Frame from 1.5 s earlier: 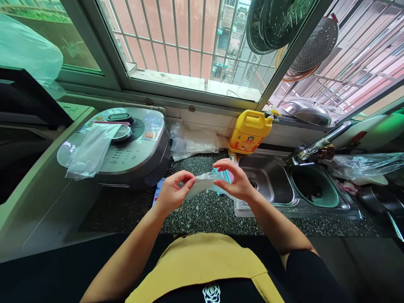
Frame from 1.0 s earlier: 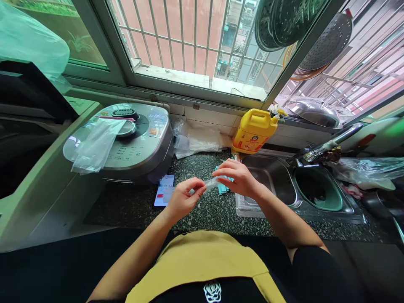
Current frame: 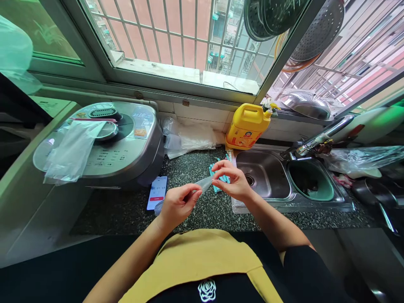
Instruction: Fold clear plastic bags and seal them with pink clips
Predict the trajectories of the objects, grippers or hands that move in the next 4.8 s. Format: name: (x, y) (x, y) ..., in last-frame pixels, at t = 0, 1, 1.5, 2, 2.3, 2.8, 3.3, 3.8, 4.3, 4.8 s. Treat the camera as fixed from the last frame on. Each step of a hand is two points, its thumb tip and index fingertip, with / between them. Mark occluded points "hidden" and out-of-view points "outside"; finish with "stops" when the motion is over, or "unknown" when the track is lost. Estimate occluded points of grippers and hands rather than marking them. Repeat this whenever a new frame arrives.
clear plastic bag: (205, 184) (200, 186) (194, 188) (186, 190) (184, 192) (196, 195) (204, 192) (208, 177) (209, 166) (213, 170)
left hand: (200, 192)/(201, 193) (197, 186)/(198, 191) (183, 188)/(187, 189) (162, 193)/(164, 192) (159, 204)/(162, 201) (166, 197)/(169, 198) (178, 183)/(178, 186) (180, 165)/(177, 168) (173, 159)/(170, 161) (154, 170)/(153, 171)
right hand: (211, 182)/(214, 183) (199, 188)/(203, 186) (203, 184)/(205, 184) (213, 183)/(212, 184) (208, 187)/(207, 186) (223, 206)/(227, 209) (228, 193)/(234, 196) (240, 175)/(241, 176) (249, 165)/(249, 166) (272, 175)/(272, 174)

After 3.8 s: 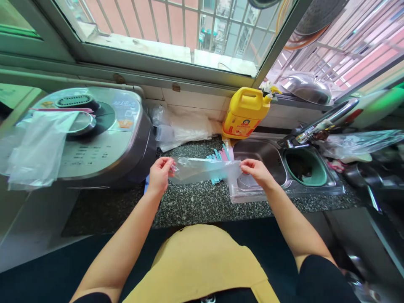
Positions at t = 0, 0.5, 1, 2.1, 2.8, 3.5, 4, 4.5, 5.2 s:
clear plastic bag: (205, 170) (206, 160) (211, 166) (198, 187) (195, 197) (199, 188) (200, 182) (206, 180) (196, 191)
left hand: (174, 159)/(171, 162) (165, 153)/(161, 155) (141, 169)/(140, 170) (205, 155)/(202, 157) (207, 166)/(204, 171) (196, 162)/(195, 166) (185, 169)/(183, 172) (190, 176)/(191, 178) (194, 181)/(194, 186)
right hand: (239, 167)/(240, 167) (248, 156)/(248, 157) (276, 168)/(275, 166) (209, 152)/(207, 155) (205, 169)/(197, 167) (209, 215)/(204, 195) (224, 185)/(224, 189) (227, 181)/(224, 172) (197, 183)/(201, 184)

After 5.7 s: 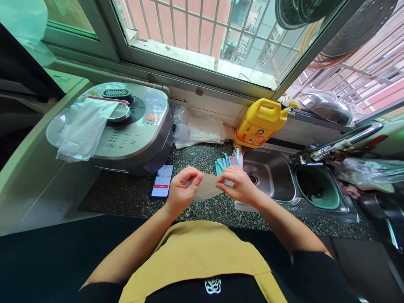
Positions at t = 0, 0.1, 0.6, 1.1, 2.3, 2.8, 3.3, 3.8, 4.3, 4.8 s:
clear plastic bag: (207, 187) (207, 185) (206, 186) (207, 181) (213, 177) (215, 179) (214, 180) (212, 183) (212, 181) (207, 174)
left hand: (202, 175)/(203, 180) (200, 174)/(200, 179) (190, 170)/(188, 172) (189, 167)/(187, 170) (196, 187)/(197, 187) (212, 181)/(211, 170) (205, 175)/(204, 184) (213, 174)/(210, 182) (211, 169)/(207, 174) (205, 164)/(201, 168)
right hand: (215, 184)/(219, 187) (216, 183)/(220, 186) (228, 181)/(228, 180) (221, 180)/(218, 178) (230, 161)/(229, 165) (224, 166)/(225, 171) (223, 165)/(221, 170) (217, 176)/(217, 170) (224, 176)/(229, 178) (211, 183)/(210, 183)

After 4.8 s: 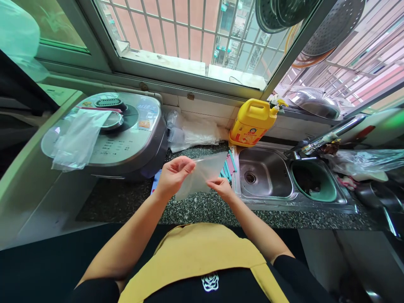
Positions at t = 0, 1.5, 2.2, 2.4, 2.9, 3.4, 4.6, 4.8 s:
clear plastic bag: (201, 174) (199, 176) (200, 181) (203, 177) (211, 176) (210, 171) (205, 174) (204, 176)
left hand: (197, 164)/(194, 168) (201, 155)/(199, 161) (180, 171)/(179, 173) (179, 171)/(180, 173) (201, 168)/(201, 167) (198, 164)/(197, 165) (196, 158)/(192, 162) (194, 158)/(191, 163)
right hand: (207, 183)/(206, 184) (217, 184)/(214, 187) (206, 174)/(206, 177) (208, 174)/(208, 178) (220, 172)/(221, 176) (222, 168)/(224, 172) (206, 172)/(211, 174) (207, 170)/(212, 170)

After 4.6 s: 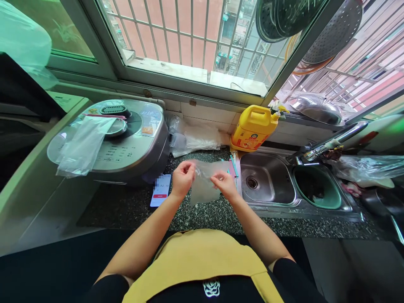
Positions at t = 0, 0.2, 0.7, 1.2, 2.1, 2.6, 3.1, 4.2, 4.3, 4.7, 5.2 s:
clear plastic bag: (206, 180) (205, 182) (207, 179) (210, 174) (206, 174) (202, 177) (203, 177) (209, 167) (210, 167) (205, 177) (205, 185)
left hand: (197, 164)/(194, 168) (195, 164)/(192, 169) (196, 166)/(193, 168) (205, 163)/(205, 167) (204, 162)/(206, 166) (200, 172)/(197, 170) (195, 173)/(193, 175) (208, 173)/(208, 173) (207, 173)/(207, 173) (199, 175)/(203, 178) (206, 171)/(205, 175)
right hand: (207, 178)/(211, 180) (208, 176)/(213, 176) (215, 171)/(219, 178) (212, 179)/(214, 171) (201, 179)/(212, 171) (215, 171)/(214, 177) (216, 172)/(215, 177) (207, 176)/(204, 178) (205, 179)/(204, 178) (211, 172)/(211, 169) (207, 181)/(208, 179)

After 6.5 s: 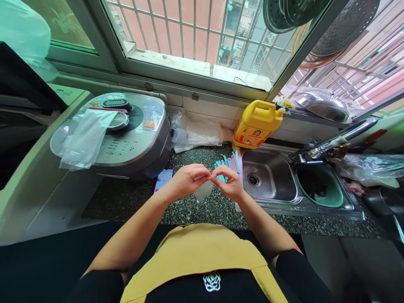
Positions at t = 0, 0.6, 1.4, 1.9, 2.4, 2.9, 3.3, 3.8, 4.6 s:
clear plastic bag: (204, 189) (207, 186) (213, 184) (213, 185) (209, 183) (207, 189) (208, 189) (210, 189) (183, 194)
left hand: (210, 177)/(209, 182) (208, 182)/(207, 187) (203, 191)/(203, 198) (203, 200)/(205, 197) (192, 181)/(196, 169) (208, 179)/(207, 185) (205, 181)/(204, 188) (206, 181)/(206, 183) (184, 177)/(185, 179)
right hand: (210, 178)/(211, 180) (211, 182)/(212, 183) (222, 170)/(221, 175) (224, 167)/(224, 172) (219, 173)/(220, 177) (214, 181)/(216, 182) (210, 194)/(209, 194) (204, 204)/(201, 210) (194, 185)/(192, 186)

